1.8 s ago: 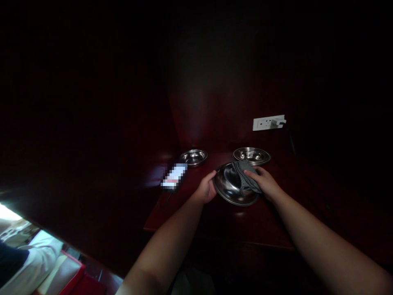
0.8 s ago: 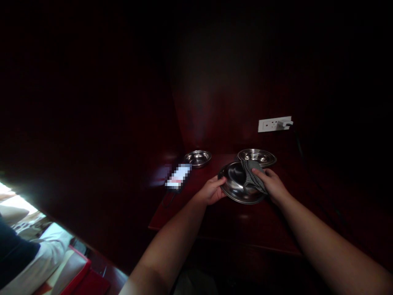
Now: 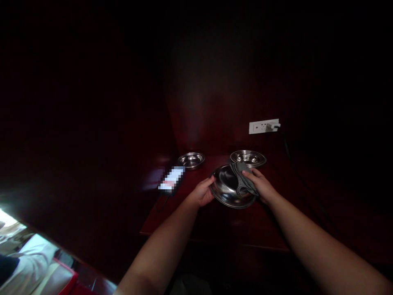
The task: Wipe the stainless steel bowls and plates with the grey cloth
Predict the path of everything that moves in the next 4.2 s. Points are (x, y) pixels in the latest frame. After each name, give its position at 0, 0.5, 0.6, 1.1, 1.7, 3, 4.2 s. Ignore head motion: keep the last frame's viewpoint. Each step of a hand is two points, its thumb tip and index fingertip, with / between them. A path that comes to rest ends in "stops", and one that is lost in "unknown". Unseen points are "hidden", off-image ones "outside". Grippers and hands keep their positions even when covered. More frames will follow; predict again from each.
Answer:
left hand: (215, 178)/(220, 177) (219, 182)/(230, 183) (217, 179)/(231, 183) (215, 177)/(228, 181) (210, 174)/(221, 176) stops

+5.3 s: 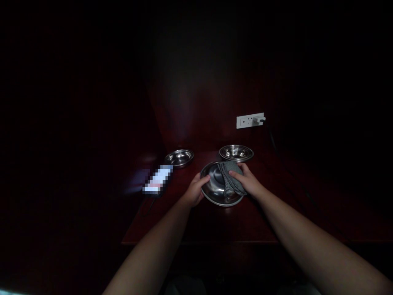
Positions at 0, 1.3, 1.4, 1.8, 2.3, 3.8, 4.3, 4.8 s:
right hand: (229, 172)/(233, 167) (231, 168)/(236, 167) (230, 169)/(235, 167) (230, 169)/(234, 167) (232, 170)/(234, 169) (233, 167)/(235, 166) (232, 169)/(234, 168) (230, 162)/(232, 161)

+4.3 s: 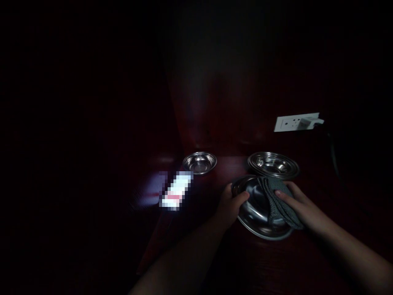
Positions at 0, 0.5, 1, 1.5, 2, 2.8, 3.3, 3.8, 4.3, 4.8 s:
wide stainless steel plate: (262, 207) (262, 201) (253, 194) (257, 199) (260, 190) (256, 191) (256, 195) (258, 202) (262, 207) (260, 191)
grey cloth: (281, 202) (280, 192) (268, 185) (271, 188) (276, 180) (271, 183) (271, 187) (272, 192) (276, 195) (275, 186)
left hand: (248, 193)/(245, 184) (245, 186)/(240, 179) (239, 181)/(236, 177) (242, 183)/(241, 180) (241, 187)/(241, 177) (243, 190)/(236, 179) (242, 188)/(238, 182) (245, 190)/(245, 188) (244, 191)/(245, 190) (237, 185)/(243, 184)
right hand: (276, 190)/(275, 186) (275, 180)/(275, 178) (267, 176)/(267, 175) (268, 178)/(268, 176) (277, 171)/(281, 171) (272, 175)/(274, 172) (269, 177)/(272, 175) (265, 183)/(268, 178) (265, 187)/(267, 181) (271, 177)/(279, 170)

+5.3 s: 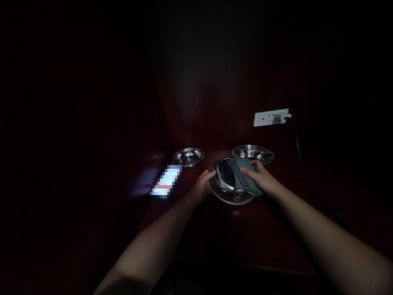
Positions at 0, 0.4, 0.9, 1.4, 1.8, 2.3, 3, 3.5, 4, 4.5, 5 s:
wide stainless steel plate: (232, 182) (231, 185) (230, 183) (229, 180) (230, 181) (231, 185) (232, 175) (231, 181) (232, 180) (233, 171) (232, 173)
grey cloth: (247, 176) (245, 178) (244, 177) (240, 173) (241, 173) (242, 174) (245, 166) (242, 171) (244, 169) (247, 163) (247, 166)
left hand: (216, 171)/(221, 172) (215, 171)/(221, 173) (214, 170)/(219, 171) (210, 168)/(214, 170) (212, 169)/(217, 171) (213, 169)/(219, 171) (221, 174)/(221, 168) (217, 172)/(219, 168) (215, 170)/(219, 166) (224, 186)/(221, 171) (220, 183)/(220, 171)
right hand: (240, 168)/(246, 165) (239, 170)/(244, 167) (239, 170)/(246, 167) (239, 167)/(240, 167) (240, 167)/(241, 167) (238, 168)/(239, 166) (244, 162)/(247, 159) (241, 165)/(242, 164) (243, 162)/(247, 159) (248, 158)/(251, 156) (246, 161)/(250, 158)

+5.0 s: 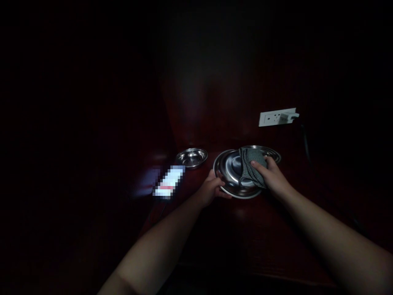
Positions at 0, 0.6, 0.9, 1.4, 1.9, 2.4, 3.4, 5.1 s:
wide stainless steel plate: (237, 174) (242, 184) (242, 183) (237, 177) (242, 184) (243, 179) (225, 163) (229, 165)
grey cloth: (253, 166) (252, 170) (253, 169) (252, 169) (254, 174) (259, 167) (259, 199) (259, 199)
left hand: (225, 184)/(224, 172) (224, 181)/(225, 173) (224, 180)/(226, 172) (225, 177)/(226, 169) (230, 180)/(229, 172) (237, 185)/(232, 170) (224, 177)/(222, 176) (225, 179)/(229, 176)
right hand: (251, 162)/(256, 159) (250, 163)/(252, 161) (252, 162)/(253, 159) (252, 162)/(256, 160) (251, 167)/(253, 163) (260, 160)/(257, 159) (276, 158)/(280, 164) unknown

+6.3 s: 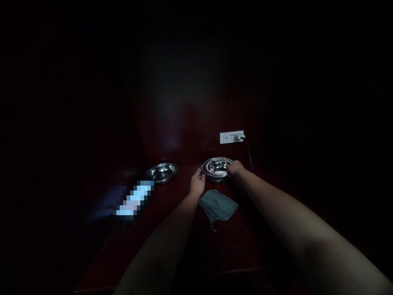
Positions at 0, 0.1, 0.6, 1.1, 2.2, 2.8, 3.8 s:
grey cloth: (218, 206) (218, 206) (218, 206) hidden (216, 209) (213, 197) (220, 175)
small stainless steel bowl: (162, 172) (162, 172) (162, 172) (162, 172) (165, 172) (163, 172) (194, 180)
left hand: (204, 175)/(201, 168) (204, 175)/(201, 168) (204, 175)/(201, 169) (196, 179)/(196, 173) (168, 183)/(167, 182) (167, 171)/(168, 171) (175, 173)/(177, 171)

